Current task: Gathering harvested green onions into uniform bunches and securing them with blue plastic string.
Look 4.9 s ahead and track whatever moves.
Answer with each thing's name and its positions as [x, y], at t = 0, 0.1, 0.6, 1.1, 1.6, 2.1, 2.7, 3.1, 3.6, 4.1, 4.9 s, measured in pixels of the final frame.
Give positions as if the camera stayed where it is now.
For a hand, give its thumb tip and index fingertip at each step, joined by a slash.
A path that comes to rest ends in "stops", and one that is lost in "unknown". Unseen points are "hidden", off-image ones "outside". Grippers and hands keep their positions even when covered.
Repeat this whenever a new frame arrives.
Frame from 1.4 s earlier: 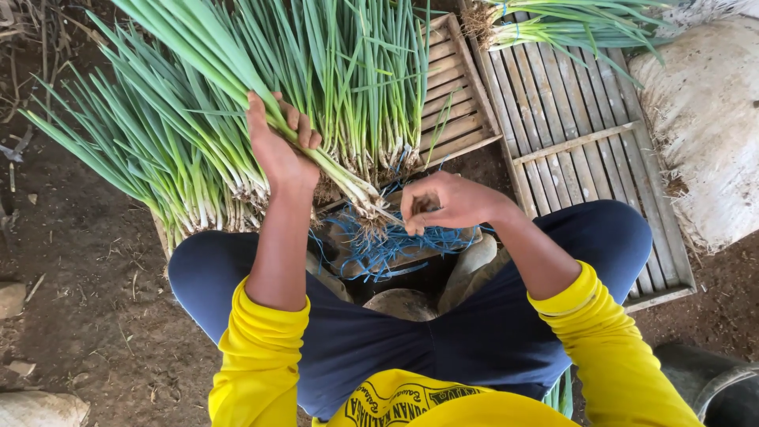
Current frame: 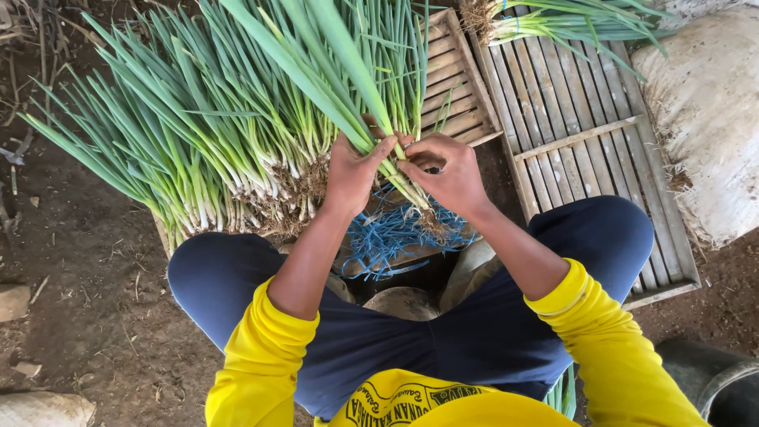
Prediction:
bunch of green onions: [346, 107] [346, 106] [347, 108] [326, 100] [270, 102] [307, 101] [256, 91] [259, 87] [353, 98] [265, 84] [259, 58]
left hand: [395, 141]/[382, 123] [396, 141]/[380, 123] [395, 141]/[377, 129] [359, 124]/[351, 115] [271, 91]/[301, 105] [314, 107]/[315, 102] [269, 81]/[276, 81] [273, 88]/[285, 70] [361, 116]/[366, 102] [294, 102]/[296, 95] [291, 87]/[293, 81]
right hand: [401, 162]/[406, 152] [401, 162]/[405, 150] [400, 162]/[403, 157] [393, 173]/[395, 171] [389, 191]/[385, 191] [379, 215]/[381, 209] [405, 260]/[408, 253] [424, 197]/[439, 199] [376, 197]/[375, 177] [395, 153]/[392, 156] [374, 169]/[382, 154]

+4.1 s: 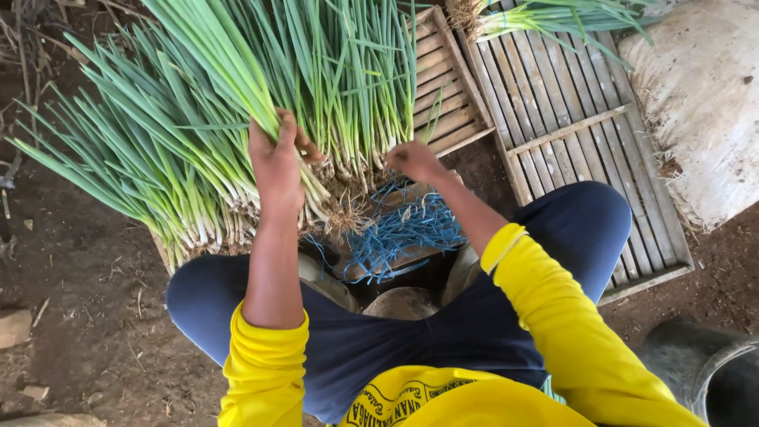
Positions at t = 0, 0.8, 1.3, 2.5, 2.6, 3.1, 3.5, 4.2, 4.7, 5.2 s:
bunch of green onions: [255, 101] [247, 76] [259, 87] [331, 110] [333, 108] [331, 112] [309, 110] [231, 103] [239, 103] [264, 103]
left hand: [284, 117]/[286, 110] [281, 104]/[283, 97] [285, 109]/[288, 102] [335, 139]/[331, 126] [336, 128]/[326, 134] [362, 151]/[346, 139] [346, 129]/[311, 122] [279, 124]/[231, 128] [285, 120]/[235, 129] [307, 123]/[270, 112]
right hand: [389, 160]/[386, 163] [368, 175]/[375, 160] [363, 166]/[376, 154] [380, 204]/[378, 184] [377, 206]/[375, 184] [374, 196]/[381, 178] [368, 170]/[366, 165] [344, 162]/[354, 162] [354, 160]/[359, 162] [363, 155]/[359, 161]

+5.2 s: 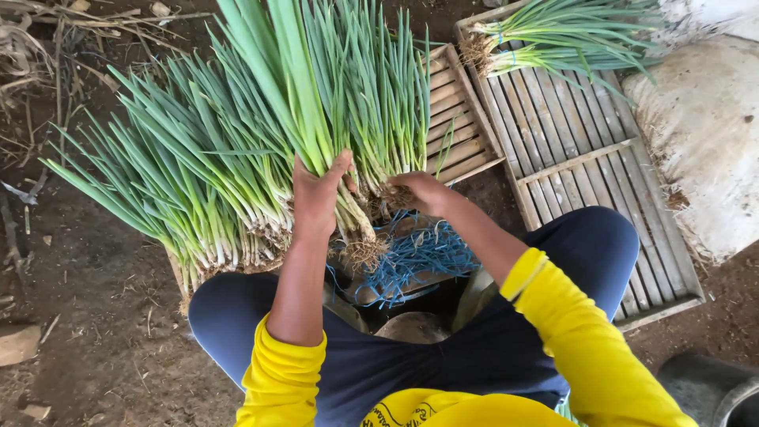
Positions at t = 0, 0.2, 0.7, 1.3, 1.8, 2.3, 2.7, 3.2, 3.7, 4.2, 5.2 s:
bunch of green onions: [308, 130] [320, 130] [334, 134] [345, 136] [351, 139] [379, 148] [376, 146] [351, 142] [275, 137] [319, 136] [361, 147]
wilted onion leaf: hidden hidden hidden hidden hidden hidden hidden [415, 195] [494, 173] [492, 130] hidden
left hand: [348, 150]/[311, 139] [352, 149]/[314, 142] [363, 160]/[330, 163] [372, 154]/[336, 165] [398, 172]/[341, 171] [411, 189]/[367, 180] [403, 193]/[387, 179] [395, 166]/[352, 164] [320, 123]/[291, 137] [360, 134]/[334, 130] [384, 171]/[384, 175]
right hand: [389, 178]/[384, 184] [417, 187]/[410, 192] [420, 200]/[419, 187] [400, 226]/[400, 207] [404, 230]/[407, 205] [416, 195]/[422, 180] [418, 193]/[420, 185] [413, 211]/[414, 213] [458, 203]/[458, 208] [484, 143]/[481, 135] [455, 173]/[463, 148]

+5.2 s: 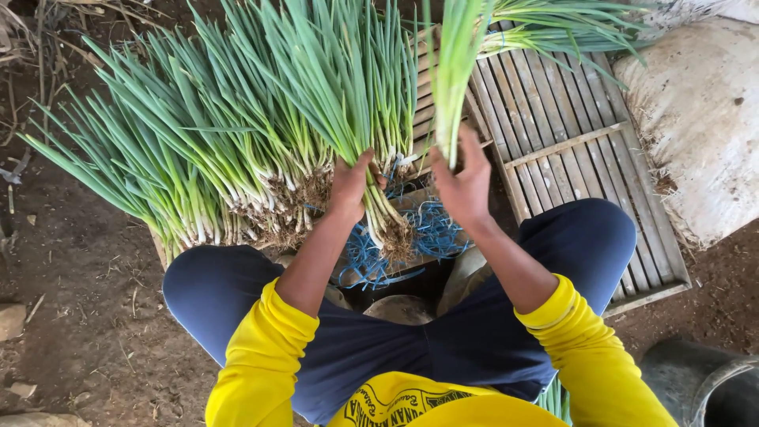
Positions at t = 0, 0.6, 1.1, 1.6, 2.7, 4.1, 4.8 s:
bunch of green onions: [344, 125] [338, 119] [360, 135] [419, 175] [436, 142] [349, 126] [351, 121]
left hand: [367, 149]/[367, 154] [345, 140]/[362, 154] [389, 168]/[358, 167] [426, 211]/[425, 209] [434, 214]/[420, 206] [379, 150]/[360, 156] [381, 156]/[376, 181]
right hand: [435, 149]/[443, 124] [378, 210]/[379, 177] [410, 164]/[416, 148] [477, 93]/[502, 80] [413, 136]/[425, 128] [415, 213]/[418, 214] [406, 183]/[403, 179]

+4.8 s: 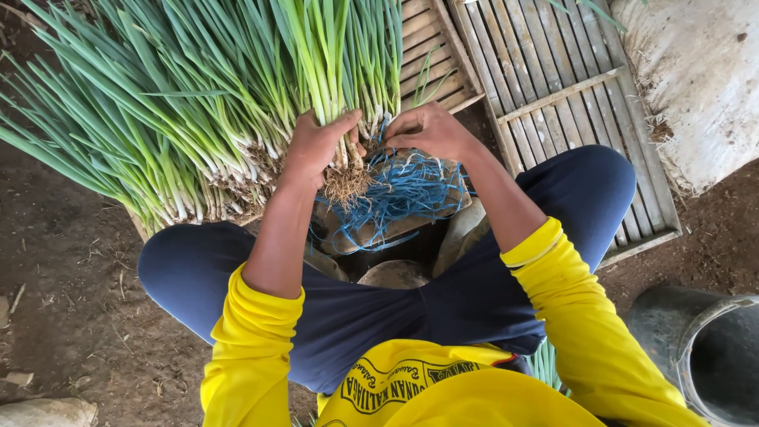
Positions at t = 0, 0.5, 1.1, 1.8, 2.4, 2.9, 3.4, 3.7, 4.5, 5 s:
bunch of green onions: [324, 77] [352, 83] [349, 84] [266, 72] [284, 63] [322, 75] [400, 92] [409, 95] [385, 84] [419, 87]
blue plastic string: [382, 145] [380, 145] [375, 134] [343, 123] [327, 103] [361, 124] hidden hidden hidden [380, 114]
left hand: [360, 115]/[357, 143] [382, 136]/[346, 131] [380, 131]/[362, 133] [312, 104]/[308, 95] [334, 110]/[321, 101] [365, 125]/[331, 114] [406, 158]/[398, 169] [407, 182]/[382, 156] [396, 152]/[393, 163] [394, 159]/[376, 137]
right hand: [390, 144]/[386, 140] [381, 141]/[389, 116] [378, 145]/[386, 124] [389, 175]/[388, 171] [389, 167]/[387, 110] [382, 136]/[372, 137] [413, 87]/[368, 93] [378, 117]/[389, 105] [397, 115]/[390, 106] [386, 129]/[378, 121]

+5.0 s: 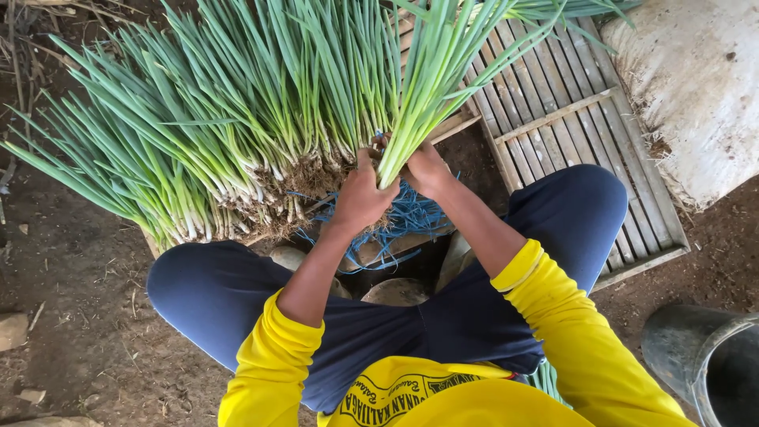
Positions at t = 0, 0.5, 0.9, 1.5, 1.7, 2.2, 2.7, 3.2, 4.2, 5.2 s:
bunch of green onions: [417, 109] [414, 112] [410, 113] [404, 112] [399, 113] [374, 111] [369, 107] [359, 111] [367, 118] [377, 116]
blue plastic string: [381, 135] [390, 168] [383, 168] [372, 168] [377, 166] [387, 161] [362, 152] [366, 156] [371, 174] [372, 168]
left hand: [394, 179]/[376, 157] [410, 189]/[387, 138] [409, 189]/[387, 134] [398, 183]/[391, 144] [400, 180]/[398, 159] [371, 174]/[375, 171] [375, 166]/[379, 165] [376, 178]/[372, 183] [368, 172]/[360, 170] [368, 173]/[369, 170]
right hand: [387, 148]/[379, 141] [392, 147]/[385, 136] [400, 149]/[395, 134] [388, 160]/[385, 137] [387, 154]/[384, 140] [397, 165]/[394, 163] [390, 158]/[383, 160] [375, 160]/[371, 150] [377, 172]/[372, 168] [378, 171]/[375, 172]

